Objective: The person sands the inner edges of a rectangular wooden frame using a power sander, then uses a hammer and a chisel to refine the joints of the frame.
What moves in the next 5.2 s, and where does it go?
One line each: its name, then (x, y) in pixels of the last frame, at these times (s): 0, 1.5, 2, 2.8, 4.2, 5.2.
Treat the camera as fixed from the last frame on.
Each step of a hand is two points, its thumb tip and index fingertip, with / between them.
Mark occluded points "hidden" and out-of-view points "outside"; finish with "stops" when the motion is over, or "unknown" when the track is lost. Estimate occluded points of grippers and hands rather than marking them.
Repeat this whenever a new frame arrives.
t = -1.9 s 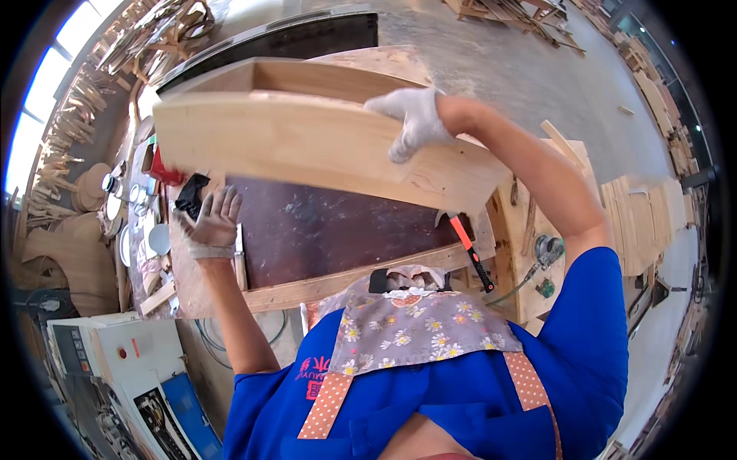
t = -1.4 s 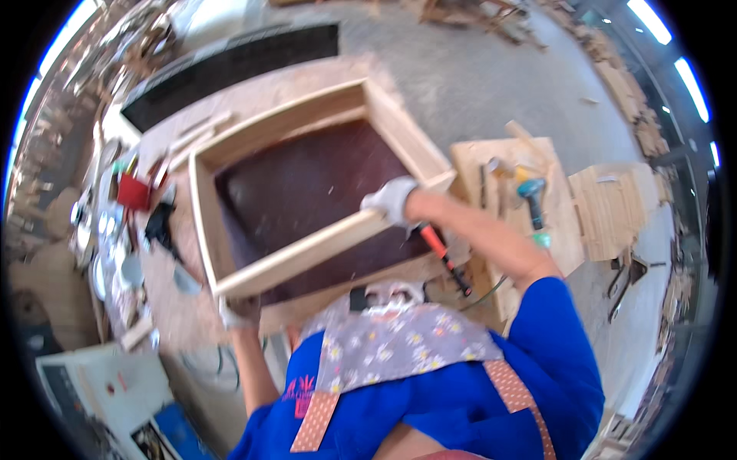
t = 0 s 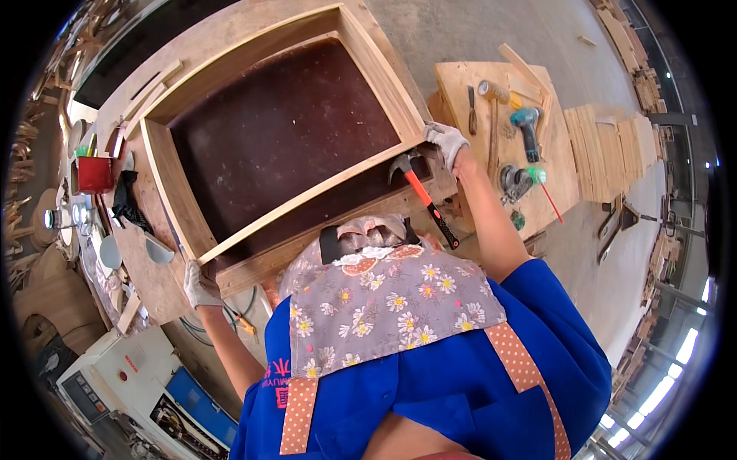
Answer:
rectangular wooden frame: (279, 140) (257, 141) (269, 137) (267, 153) (267, 146) (278, 144)
claw hammer with orange and black handle: (424, 198) (500, 137) (503, 152) stops
round pneumatic sander with hose: (515, 182) (515, 182) (500, 177) (396, 148) (405, 135) outside
left hand: (191, 263)/(195, 254) (172, 265)/(173, 264) (308, 200)/(298, 184) (316, 205)/(307, 201) (335, 195)/(325, 194) (353, 221)/(346, 219)
right hand: (424, 130)/(419, 124) (485, 136)/(492, 137) (492, 173)/(518, 172) (398, 158)/(407, 122) (410, 141)/(417, 111) outside

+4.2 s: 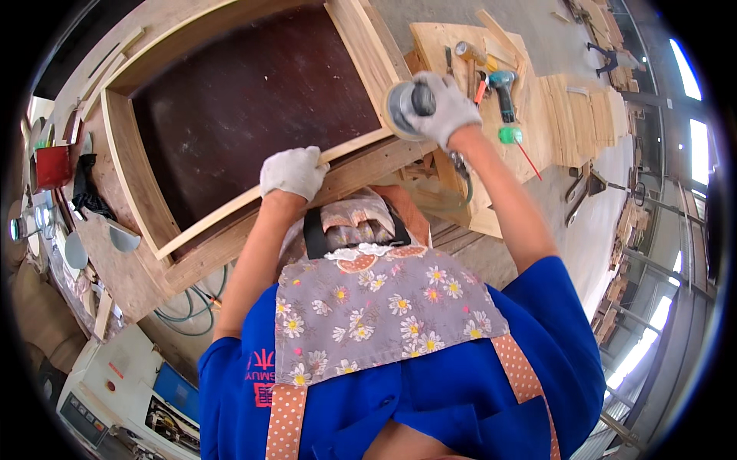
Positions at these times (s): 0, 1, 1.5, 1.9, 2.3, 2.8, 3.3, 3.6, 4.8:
rectangular wooden frame: (248, 113) (262, 110) (268, 117) (273, 116) (275, 116) (264, 117) (241, 127) (224, 146) (253, 110)
round pneumatic sander with hose: (412, 108) outside outside outside outside outside outside (410, 100) (167, 229)
left hand: (324, 166)/(312, 164) (346, 196)/(337, 193) (348, 213)/(342, 208) (348, 214)/(343, 206) (352, 209)/(347, 204) (376, 201)/(364, 197) (288, 238)/(274, 212) (220, 274)/(189, 258) (240, 244)/(216, 227)
right hand: (411, 111)/(421, 79) outside outside outside outside outside outside (399, 105)/(417, 52) (175, 232)/(145, 208)

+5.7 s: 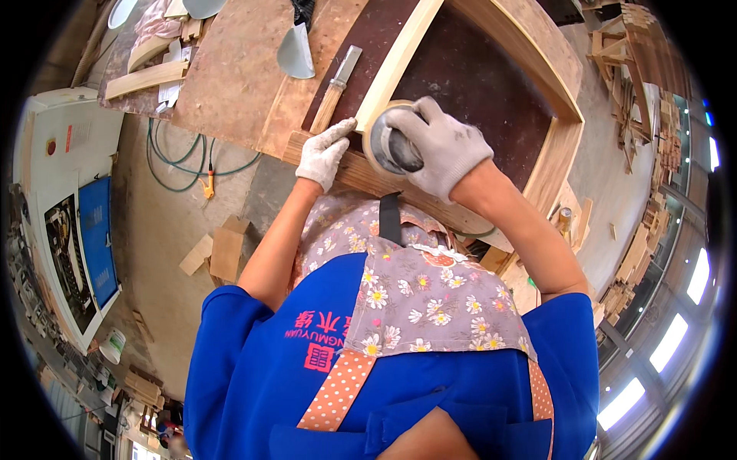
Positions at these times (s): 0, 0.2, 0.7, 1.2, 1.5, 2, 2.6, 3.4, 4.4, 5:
rectangular wooden frame: (470, 101) (467, 99) (477, 97) (475, 98) (478, 92) (481, 93) (483, 95) (473, 96) (469, 94) (480, 105)
round pneumatic sander with hose: (395, 141) (382, 93) (404, 48) outside outside outside outside (403, 83) (380, 81) (392, 134)
left hand: (347, 144)/(351, 124) (343, 140)/(347, 122) (366, 122)/(359, 108) (370, 137)/(360, 118) (374, 139)/(363, 119) unknown
right hand: (413, 157)/(394, 120) (400, 109)/(396, 67) (403, 48)/(420, 16) outside outside outside outside (410, 99)/(413, 54) (393, 93)/(393, 47) (410, 157)/(394, 116)

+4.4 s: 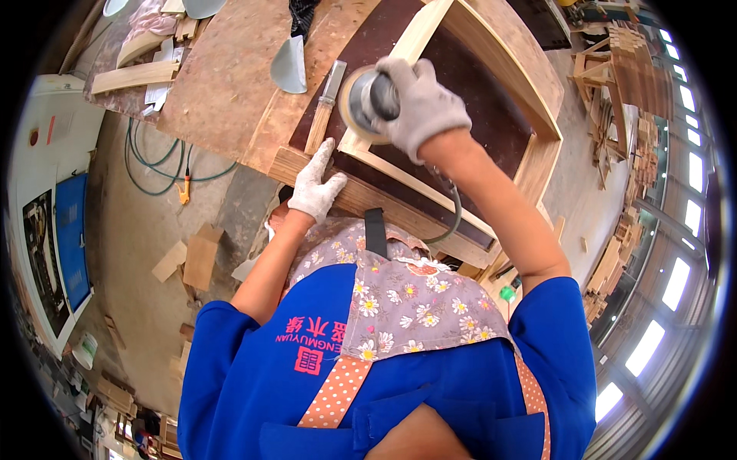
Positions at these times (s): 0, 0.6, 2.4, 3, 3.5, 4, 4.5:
rectangular wooden frame: (454, 117) (464, 129) (436, 128) (426, 130) (404, 108) (441, 118) (430, 101)
round pneumatic sander with hose: (372, 102) (390, 158) (570, 156) (564, 175) (488, 262) (486, 300) (492, 276)
left hand: (343, 177)/(331, 142) (316, 160)/(317, 137) (273, 122)/(274, 82) (261, 120)/(262, 81) (243, 95)/(239, 59) (394, 178)/(406, 146) (380, 172)/(383, 154)
right hand: (383, 115)/(388, 69) (395, 180)/(383, 140) (554, 145)/(568, 137) (544, 165)/(560, 156) (470, 276)/(494, 257) (474, 299)/(493, 304) (478, 275)/(497, 280)

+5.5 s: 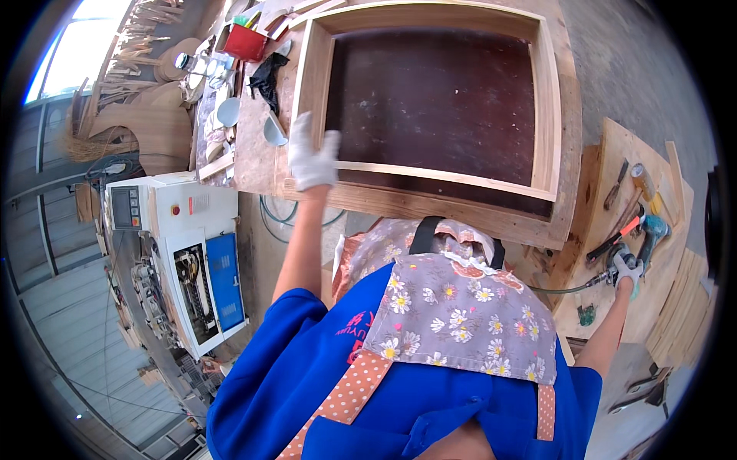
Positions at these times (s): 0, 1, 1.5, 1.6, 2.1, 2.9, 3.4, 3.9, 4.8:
rectangular wooden frame: (431, 101) (411, 93) (414, 82) (417, 62) outside outside (588, 15) (581, 13) outside
left hand: (335, 133)/(311, 116) (296, 145)/(311, 140) (299, 131)/(322, 128) (280, 105)/(297, 96) outside unknown
right hand: (617, 255)/(636, 255) (556, 179)/(560, 174) (585, 180)/(579, 179) (578, 173)/(569, 171) unknown

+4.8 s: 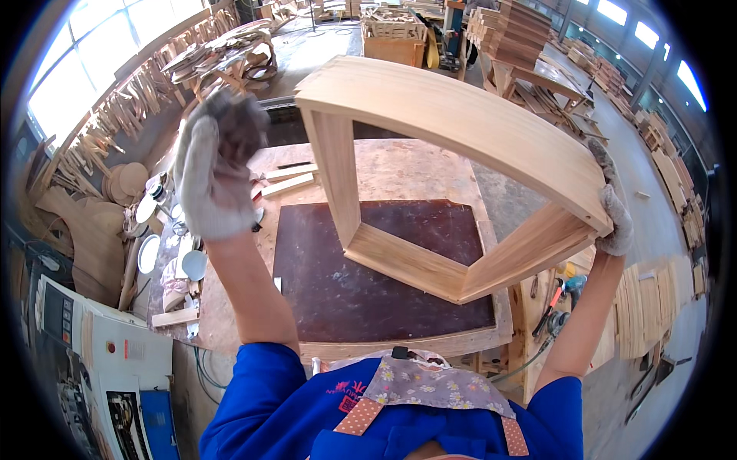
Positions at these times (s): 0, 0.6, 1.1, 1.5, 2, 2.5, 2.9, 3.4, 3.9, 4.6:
rectangular wooden frame: (438, 186) (424, 189) (421, 195) (430, 201) (435, 210) (428, 205) (434, 207) (432, 193) stops
left hand: (196, 134)/(221, 96) (304, 58)/(328, 62) (296, 72)/(312, 70) (284, 79)/(306, 73) (326, 180)/(337, 176) (326, 200)/(337, 199) (325, 235)/(334, 240) (321, 282)/(331, 286) stops
right hand: (610, 192)/(594, 152) (624, 230)/(607, 177) (628, 220)/(610, 185) (617, 190)/(603, 176) (504, 246)/(496, 236) (485, 277)/(475, 274) (477, 285)/(469, 280) (471, 317)/(465, 315) (467, 317)/(461, 315) (469, 317)/(458, 317)

